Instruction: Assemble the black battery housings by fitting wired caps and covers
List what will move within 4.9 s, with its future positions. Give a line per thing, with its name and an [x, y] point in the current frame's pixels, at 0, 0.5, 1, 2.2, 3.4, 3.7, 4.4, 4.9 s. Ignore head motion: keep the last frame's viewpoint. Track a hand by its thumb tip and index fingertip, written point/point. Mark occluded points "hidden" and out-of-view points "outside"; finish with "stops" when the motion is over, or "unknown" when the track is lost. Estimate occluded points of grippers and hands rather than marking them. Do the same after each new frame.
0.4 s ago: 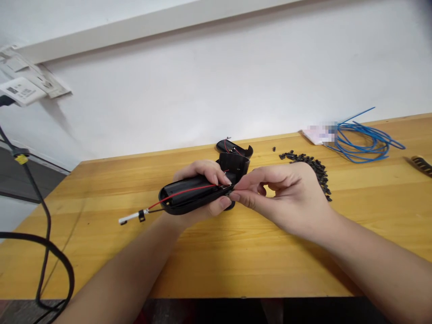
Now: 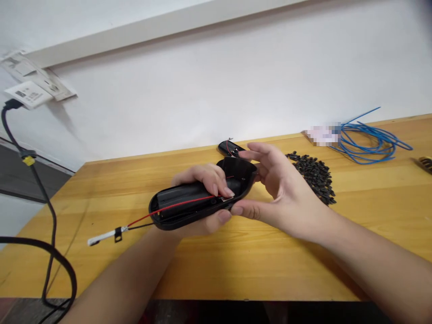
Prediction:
black battery housing with red and black wires: [204, 198] [227, 174] [235, 180] [233, 181] [232, 183] [244, 196] [254, 180] [251, 177]
left hand: [238, 216]/[213, 201] [237, 203]/[203, 141] [236, 214]/[216, 164] [234, 209]/[226, 168] [235, 211]/[211, 158] [234, 221]/[225, 155] [236, 180]/[251, 174] [236, 182]/[250, 172]
right hand: [228, 212]/[245, 151] [237, 201]/[251, 139] [239, 212]/[253, 154] [238, 204]/[249, 152] [245, 200]/[240, 170] [250, 219]/[249, 206] [239, 189]/[252, 207] [238, 186]/[248, 202]

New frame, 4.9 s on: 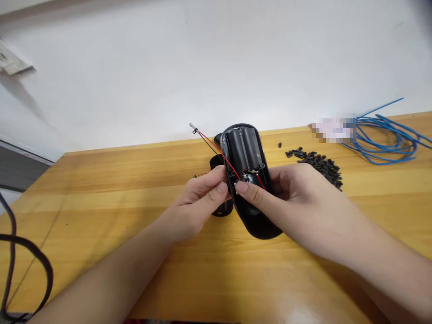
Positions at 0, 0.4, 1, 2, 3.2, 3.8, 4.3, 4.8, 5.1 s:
black battery housing with red and black wires: [250, 181] [244, 183] [240, 183] [245, 185] [247, 195] [230, 170] [239, 187] [239, 201] [238, 197]
left hand: [231, 188]/[250, 175] [235, 192]/[243, 200] [227, 197]/[225, 210] [226, 177]/[249, 168] [223, 194]/[244, 174] [218, 185]/[218, 167] [234, 223]/[189, 142] [240, 246]/[202, 171] [239, 257]/[197, 168]
right hand: [233, 192]/[245, 210] [237, 192]/[253, 211] [235, 193]/[243, 199] [229, 192]/[235, 202] [225, 212]/[248, 220] [225, 213]/[254, 140] [236, 217]/[254, 157] [234, 231]/[252, 164] [232, 226]/[253, 164]

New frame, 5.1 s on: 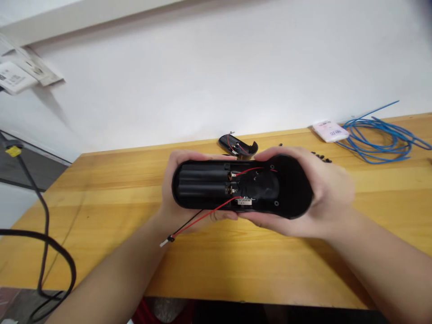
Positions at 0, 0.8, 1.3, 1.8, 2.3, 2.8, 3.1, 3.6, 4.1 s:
black battery housing with red and black wires: [242, 186] [241, 176] [236, 189] stops
left hand: [243, 233]/[210, 162] [124, 157]/[211, 132] [237, 211]/[236, 175] [243, 221]/[256, 184] [245, 227]/[253, 174] [239, 211]/[243, 169] [241, 210]/[244, 172] [244, 210]/[245, 173] [247, 207]/[240, 172]
right hand: [236, 211]/[254, 160] [257, 169]/[253, 168] [236, 188]/[253, 193] [237, 198]/[242, 180] [237, 212]/[239, 169] [244, 202]/[236, 168] [241, 196]/[238, 191] [245, 190]/[235, 185] [237, 183]/[236, 186]

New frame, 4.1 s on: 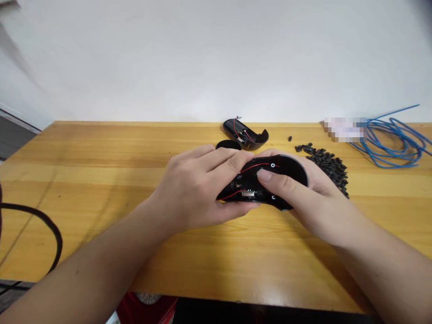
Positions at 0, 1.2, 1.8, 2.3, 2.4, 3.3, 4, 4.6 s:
black battery housing with red and black wires: [251, 182] [249, 184] [247, 197] [242, 205] [241, 206] stops
left hand: [258, 203]/[255, 161] [239, 200]/[263, 172] [237, 211]/[261, 188] [246, 213]/[255, 201] [248, 213]/[255, 200] [249, 216]/[256, 202] [249, 219]/[261, 213] [244, 219]/[258, 206]
right hand: [252, 173]/[248, 177] [252, 199]/[250, 199] [265, 186]/[264, 175] [252, 214]/[245, 218] [253, 213]/[246, 219] [249, 213]/[248, 220] [254, 212]/[249, 223] [255, 223]/[253, 229]

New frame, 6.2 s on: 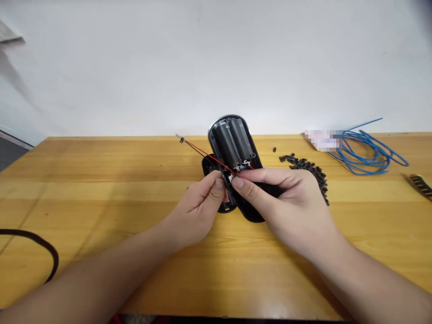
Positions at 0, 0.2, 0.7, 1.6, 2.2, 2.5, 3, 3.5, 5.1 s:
black battery housing with red and black wires: [241, 167] [240, 169] [240, 170] [233, 174] [229, 173] [242, 166] [232, 176] [229, 172] [230, 177]
right hand: [227, 188]/[228, 177] [226, 191]/[225, 177] [229, 187]/[224, 181] [229, 188]/[218, 186] [229, 189]/[219, 191] [229, 189]/[227, 178] [221, 194]/[218, 183] [213, 200]/[217, 188] [211, 196]/[225, 213]

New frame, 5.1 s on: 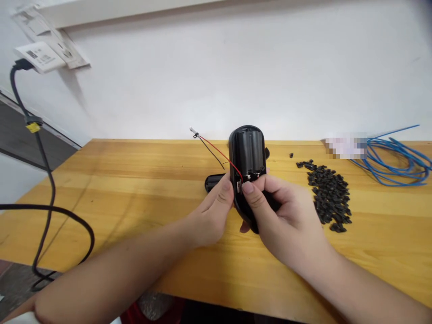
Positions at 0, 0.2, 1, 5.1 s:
right hand: [232, 191]/[243, 208] [233, 184]/[239, 203] [237, 181]/[239, 198] unknown

